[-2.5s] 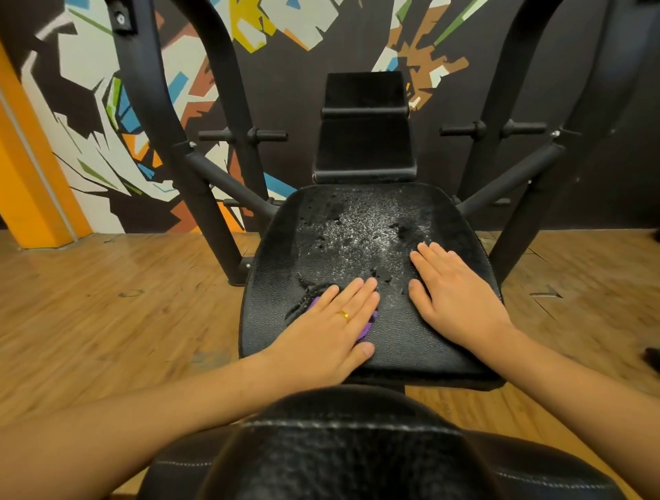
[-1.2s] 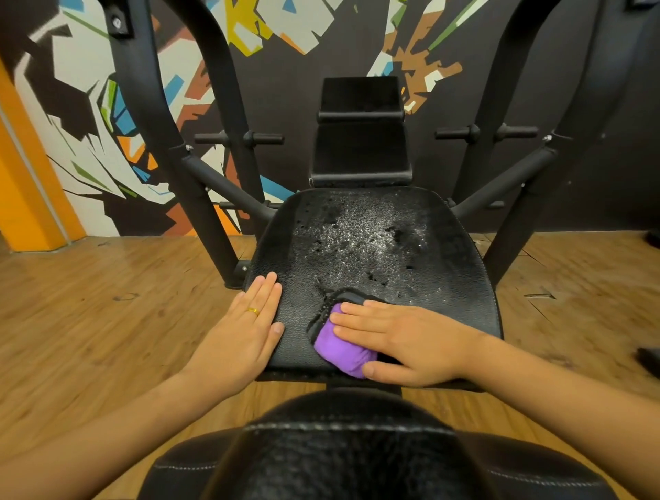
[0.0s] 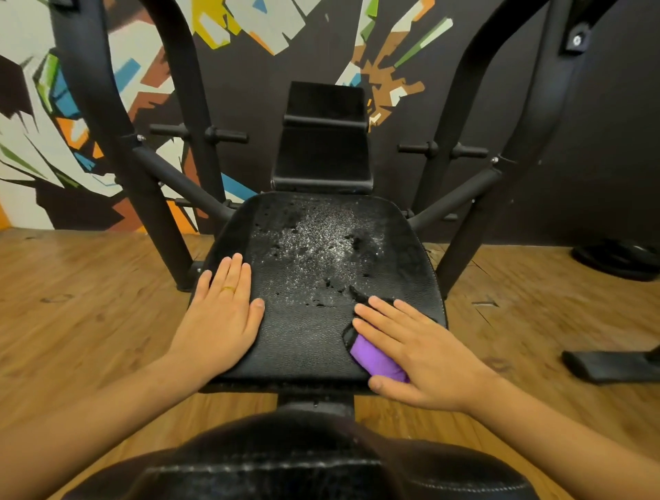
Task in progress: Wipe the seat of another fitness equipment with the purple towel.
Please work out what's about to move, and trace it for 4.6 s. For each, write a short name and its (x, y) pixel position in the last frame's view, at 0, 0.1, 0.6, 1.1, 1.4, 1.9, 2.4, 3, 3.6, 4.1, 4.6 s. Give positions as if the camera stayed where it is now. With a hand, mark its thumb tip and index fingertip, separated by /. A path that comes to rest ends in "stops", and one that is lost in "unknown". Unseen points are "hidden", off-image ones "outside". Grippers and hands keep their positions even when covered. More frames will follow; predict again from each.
purple towel with black trim: (377, 348) (383, 342) (411, 308) (405, 273) (408, 278) (408, 274) (397, 240) (386, 214) (381, 207) (385, 218) (395, 246)
right hand: (372, 366)/(361, 316) (380, 355)/(377, 309) (398, 322)/(391, 290) (399, 283)/(395, 253) (401, 290)/(394, 255) (397, 281)/(393, 254) (392, 247)/(391, 225) (383, 218)/(384, 203) (378, 211)/(381, 202) (381, 225)/(384, 217) (390, 248)/(389, 236)

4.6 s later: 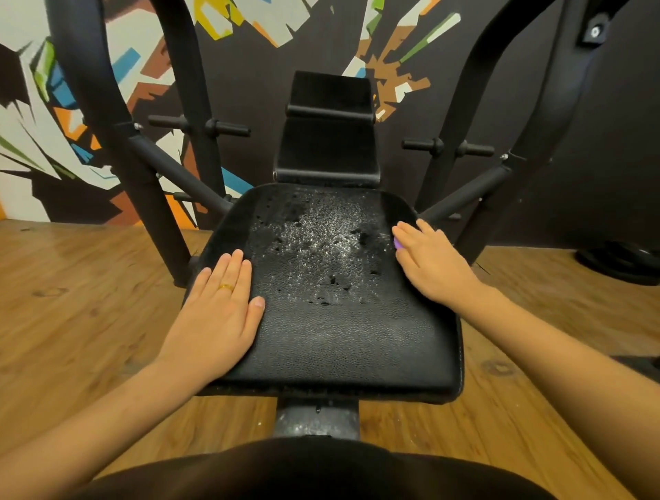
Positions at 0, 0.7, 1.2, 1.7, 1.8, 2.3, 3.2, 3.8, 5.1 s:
purple towel with black trim: (404, 242) (407, 314) (383, 327) (348, 320) (347, 330) (367, 322) (243, 315) (228, 309) (217, 250)
left hand: (260, 296)/(244, 261) (258, 297)/(243, 263) (258, 296)/(243, 264) (259, 297)/(245, 262) (263, 298)/(251, 258) (392, 351)/(393, 300) (266, 336)/(281, 291) (272, 315)/(262, 266) (252, 259)/(249, 231)
right hand: (399, 243)/(397, 231) (395, 332)/(390, 298) (366, 342)/(364, 303) (325, 334)/(325, 287) (345, 312)/(345, 267) (418, 276)/(419, 264) (412, 277)/(417, 257) stops

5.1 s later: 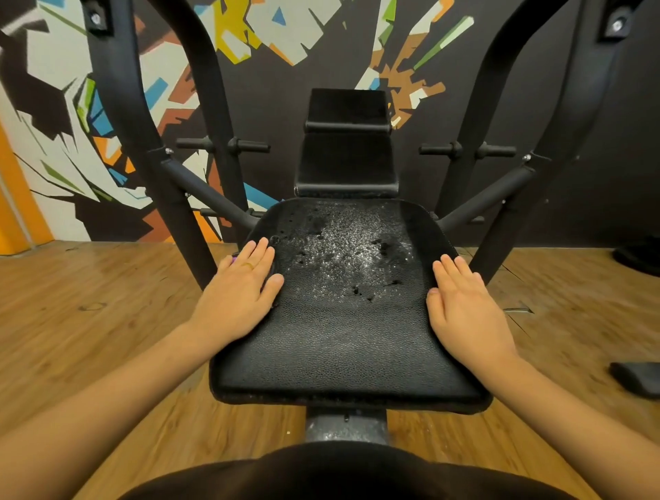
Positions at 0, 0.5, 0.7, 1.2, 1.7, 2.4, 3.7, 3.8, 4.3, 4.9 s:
purple towel with black trim: (245, 265) (247, 252) (253, 246) (250, 248) hidden hidden (264, 320) (298, 315) (301, 324) (342, 335)
left hand: (278, 273)/(274, 245) (273, 260)/(274, 233) (274, 257)/(275, 230) (274, 260)/(277, 235) (290, 215)/(292, 193) (293, 215)/(292, 193) (314, 335)/(312, 294) (345, 333)/(341, 294) (352, 344)/(349, 296) (307, 305)/(299, 261)
right hand: (433, 287)/(437, 261) (434, 287)/(438, 266) (432, 288)/(435, 265) (416, 300)/(428, 264) (415, 301)/(426, 265) (416, 301)/(426, 266) (415, 300)/(427, 267) (415, 300)/(428, 267) (416, 300)/(428, 267) (398, 303)/(400, 270)

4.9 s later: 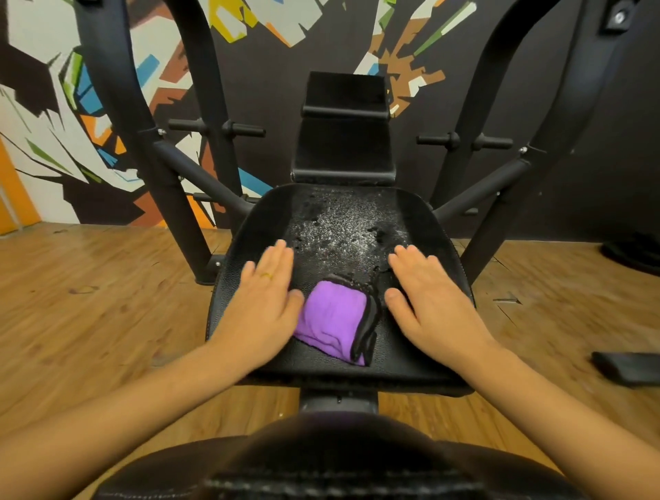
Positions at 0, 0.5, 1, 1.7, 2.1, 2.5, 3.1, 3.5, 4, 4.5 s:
purple towel with black trim: (336, 320) (350, 319) (418, 306) (418, 253) (425, 260) (414, 226) (403, 203) (411, 227) (401, 203) (404, 212)
left hand: (302, 290)/(295, 246) (278, 293)/(264, 257) (276, 290)/(265, 252) (286, 279)/(267, 245) stops
right hand: (393, 290)/(395, 257) (344, 330)/(343, 287) (413, 300)/(406, 267) (415, 261)/(411, 233) (417, 268)/(417, 240) (411, 228)/(411, 220) (399, 206)/(399, 199) (406, 230)/(408, 227) (395, 205)/(400, 202) (399, 215)/(404, 216)

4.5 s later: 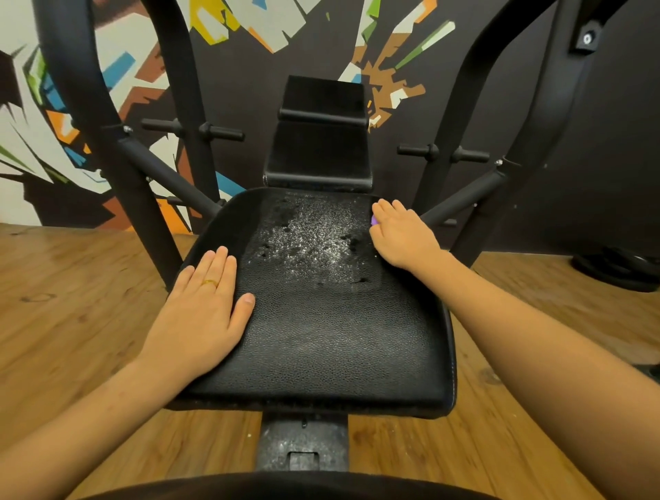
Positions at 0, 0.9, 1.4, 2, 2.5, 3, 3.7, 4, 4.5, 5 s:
purple towel with black trim: (379, 220) (384, 285) (372, 303) (340, 305) (307, 318) (325, 320) (227, 280) (218, 280) (219, 256) (227, 236)
left hand: (251, 292)/(230, 254) (248, 294)/(230, 258) (248, 296)/(228, 259) (248, 296)/(230, 259) (247, 296)/(230, 258) (347, 341)/(330, 295) (244, 276)/(236, 238) (248, 275)/(239, 238) (252, 266)/(246, 231) (246, 239)/(244, 215)
right hand: (374, 222)/(380, 224) (373, 294)/(381, 267) (354, 315)/(361, 282) (319, 316)/(327, 282) (303, 303)/(309, 255) (381, 278)/(393, 256) (381, 281)/(395, 259) stops

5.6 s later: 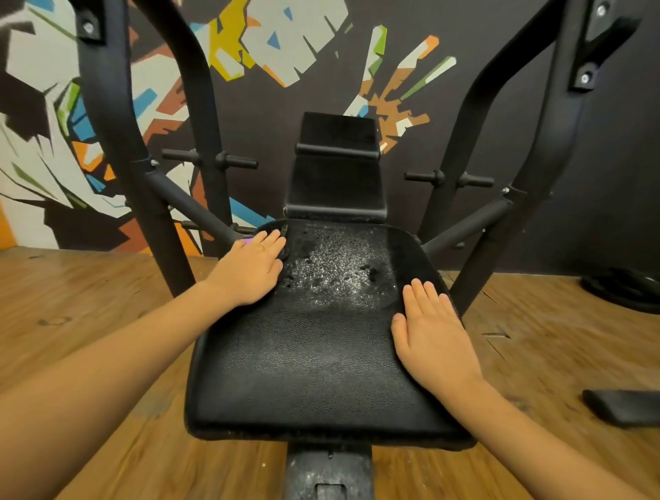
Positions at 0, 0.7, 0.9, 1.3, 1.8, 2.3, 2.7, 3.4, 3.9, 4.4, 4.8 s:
purple towel with black trim: (255, 247) (273, 232) (251, 253) (245, 265) (237, 282) (237, 296) (269, 323) (318, 324) (303, 322) (333, 335) (311, 335)
left hand: (278, 256)/(281, 233) (284, 236)/(288, 217) (278, 261)/(278, 244) (289, 232)/(289, 214) (270, 296)/(265, 273) (275, 305)/(272, 274) (314, 331)/(308, 292) (361, 336)/(356, 294) (348, 334)/(341, 294) (322, 327)/(318, 278) (276, 326)/(263, 291)
right hand: (399, 314)/(411, 291) (399, 314)/(410, 290) (400, 314)/(410, 288) (400, 315)/(411, 288) (398, 315)/(408, 289) (400, 316)/(411, 292) (399, 315)/(410, 291) (399, 315)/(410, 290) (398, 316)/(409, 290) (390, 313)/(387, 302) (305, 344)/(311, 301)

